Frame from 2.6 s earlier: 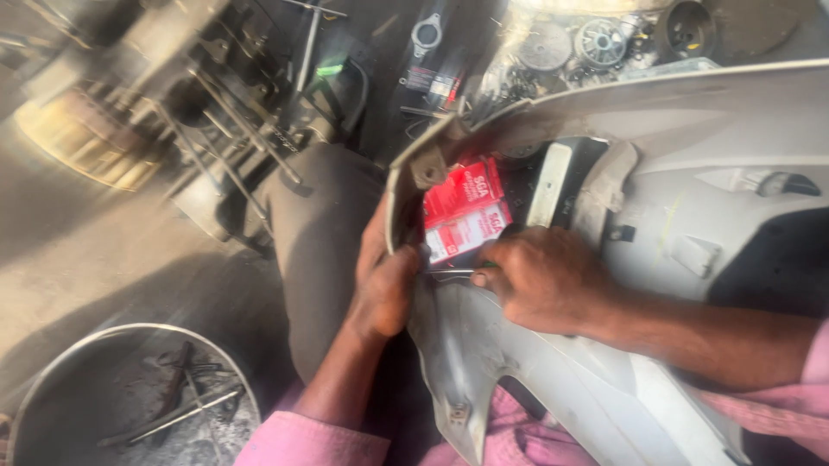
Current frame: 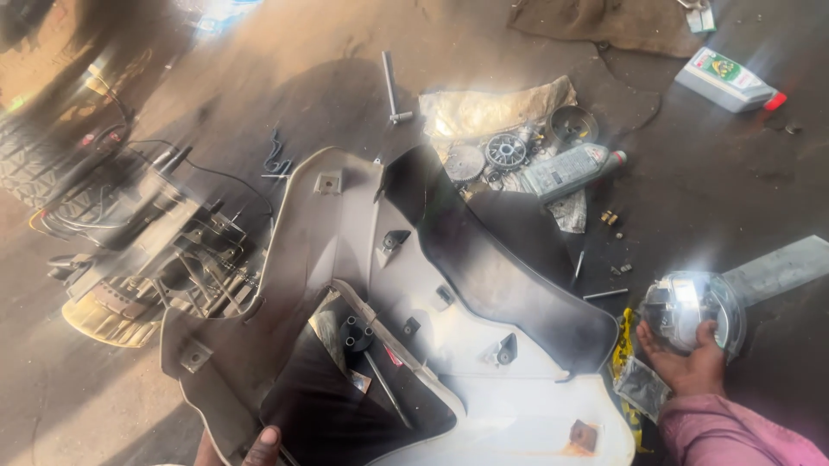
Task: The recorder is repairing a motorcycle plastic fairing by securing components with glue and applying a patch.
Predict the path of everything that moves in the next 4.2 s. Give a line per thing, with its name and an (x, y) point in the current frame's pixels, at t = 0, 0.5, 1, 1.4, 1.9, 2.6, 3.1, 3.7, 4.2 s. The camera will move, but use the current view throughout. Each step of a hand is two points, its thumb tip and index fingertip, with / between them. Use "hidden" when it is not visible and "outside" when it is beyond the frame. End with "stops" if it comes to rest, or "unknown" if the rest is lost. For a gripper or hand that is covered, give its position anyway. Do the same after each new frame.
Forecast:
grey and black plastic fairing: (402, 324) (422, 321) (453, 316) (484, 338) (410, 378) (383, 375) (337, 371) (345, 375) (345, 371)
chrome headlight unit: (693, 313) (710, 353) stops
right hand: (712, 319)/(672, 318) (661, 295)/(641, 296) (549, 236)/(546, 209) (640, 314)/(653, 288) (510, 372)/(526, 348) (502, 370)/(492, 256) (423, 394)/(433, 336) (439, 421)/(446, 350) (435, 414)/(444, 352)

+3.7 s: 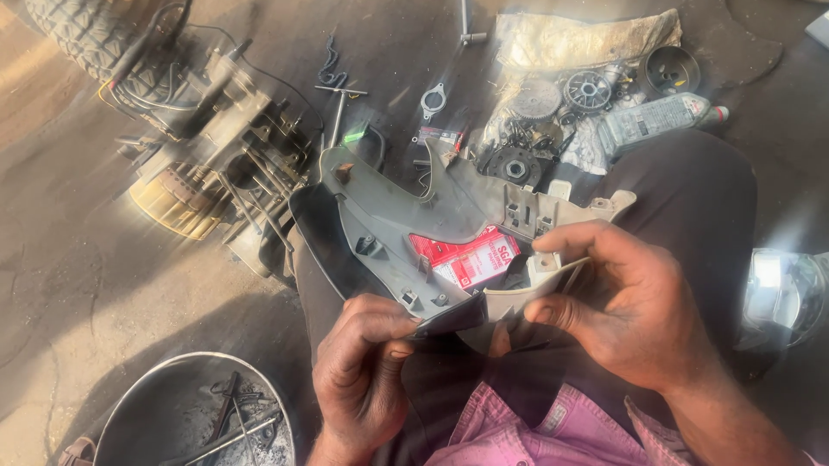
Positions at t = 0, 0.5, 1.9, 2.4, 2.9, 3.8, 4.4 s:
grey and black plastic fairing: (440, 259) (442, 254) (441, 246) (433, 235) (426, 227) (430, 256) (443, 260)
yellow and blue glue packet: hidden hidden hidden outside outside (512, 244) (492, 277)
left hand: (420, 335)/(413, 328) (406, 343)/(408, 333) (398, 294)/(404, 285) unknown
right hand: (532, 308)/(541, 243) (530, 300)/(541, 243) (510, 228)/(527, 177) outside outside (504, 269)/(491, 273) (495, 286)/(479, 265)

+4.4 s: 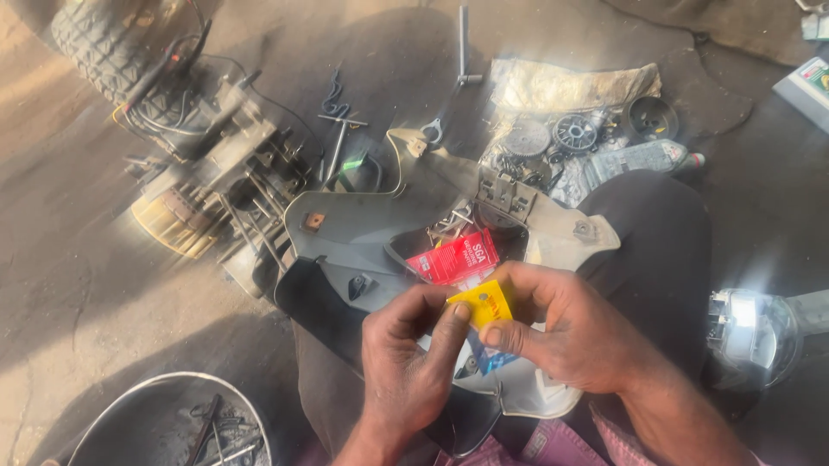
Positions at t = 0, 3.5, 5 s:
yellow and blue glue packet: (484, 324) hidden (469, 274)
right hand: (487, 332)/(472, 309) (537, 390)/(522, 353) (755, 355)/(734, 334)

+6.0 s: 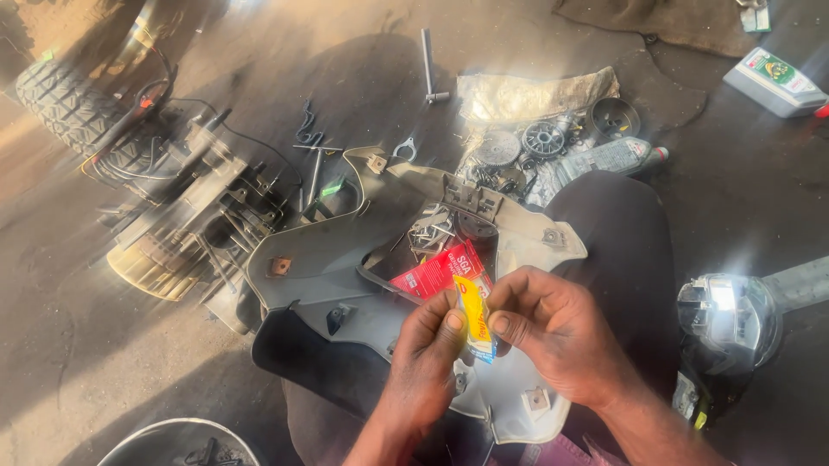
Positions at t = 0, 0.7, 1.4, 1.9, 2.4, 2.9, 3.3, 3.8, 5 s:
yellow and blue glue packet: (475, 317) (472, 331) (403, 332) (192, 399) (255, 367) stops
small white glue tube: hidden hidden (498, 299) (491, 302) (491, 304) (503, 292) (496, 310) (498, 314) (469, 310)
left hand: (461, 311)/(480, 310) (465, 318)/(471, 320) (390, 336)/(397, 342) (191, 427)/(172, 407) (505, 328)/(480, 291) (447, 279)/(468, 281) (480, 316)/(481, 294) (496, 303)/(485, 300) (470, 274)/(462, 292)
right hand: (493, 323)/(489, 310) (488, 336)/(483, 318) (520, 301)/(513, 298) (516, 298)/(506, 301) (509, 296)/(503, 308) (519, 288)/(513, 300) (509, 307)/(495, 318) (507, 308)/(497, 321) (469, 304)/(466, 308)

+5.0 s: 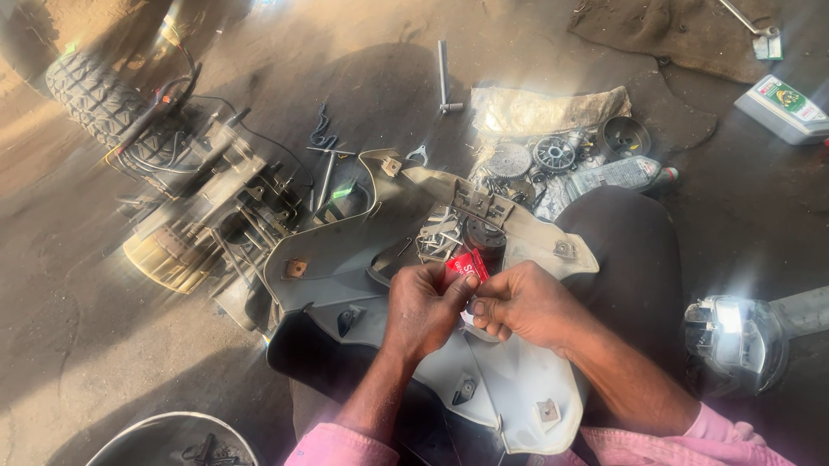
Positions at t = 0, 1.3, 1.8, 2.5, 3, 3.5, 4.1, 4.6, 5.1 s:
grey and black plastic fairing: (427, 311) (427, 311) (427, 311) (427, 311) (427, 311) (427, 311) (422, 317) (422, 297) (442, 290)
small white glue tube: (470, 315) (475, 293) (474, 289) (477, 284) (477, 283) (488, 273) (497, 255) (632, 182) (571, 265)
left hand: (473, 279)/(465, 296) (466, 279)/(472, 278) (457, 281)/(469, 277) (450, 278)/(471, 276) (468, 272)/(470, 271) (443, 250)/(437, 252) outside/(440, 397) (435, 377)/(422, 364) (454, 337)/(441, 336)
right hand: (471, 309)/(467, 312) (479, 298)/(476, 297) (481, 300)/(477, 291) (479, 290)/(475, 282) (479, 290)/(475, 282) (489, 278)/(484, 268) (491, 265)/(486, 265) (613, 192)/(605, 193) (583, 286)/(564, 261)

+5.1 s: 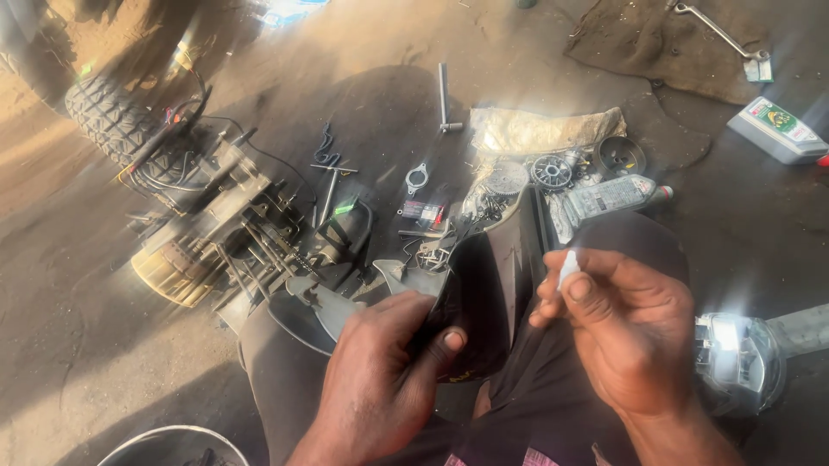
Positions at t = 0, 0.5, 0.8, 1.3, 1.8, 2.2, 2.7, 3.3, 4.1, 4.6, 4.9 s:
grey and black plastic fairing: (447, 291) (462, 300) (454, 300) (452, 295) (452, 292) (449, 287) (447, 287) (443, 288) (443, 282) (438, 281) (439, 275)
small white glue tube: (570, 268) (546, 322) (507, 341) (444, 352) (402, 349) (382, 343) (383, 343) (387, 340) (391, 334) (397, 335) (399, 333)
left hand: (459, 336)/(446, 335) (434, 381)/(426, 372) (423, 375)/(414, 368) (394, 374)/(386, 358) (394, 385)/(388, 372) (387, 382)/(384, 367) (385, 379)/(382, 366) (378, 371)/(374, 357) (367, 357)/(365, 337) (366, 346)/(364, 330) (365, 340)/(362, 324)
right hand: (582, 287)/(563, 265) (562, 346)/(546, 312) (515, 361)/(514, 325) (457, 364)/(448, 336) (417, 351)/(413, 326) (395, 338)/(393, 326) (400, 336)/(388, 325) (411, 331)/(397, 316) (415, 319)/(397, 317) (422, 323)/(404, 315) (422, 322)/(406, 314)

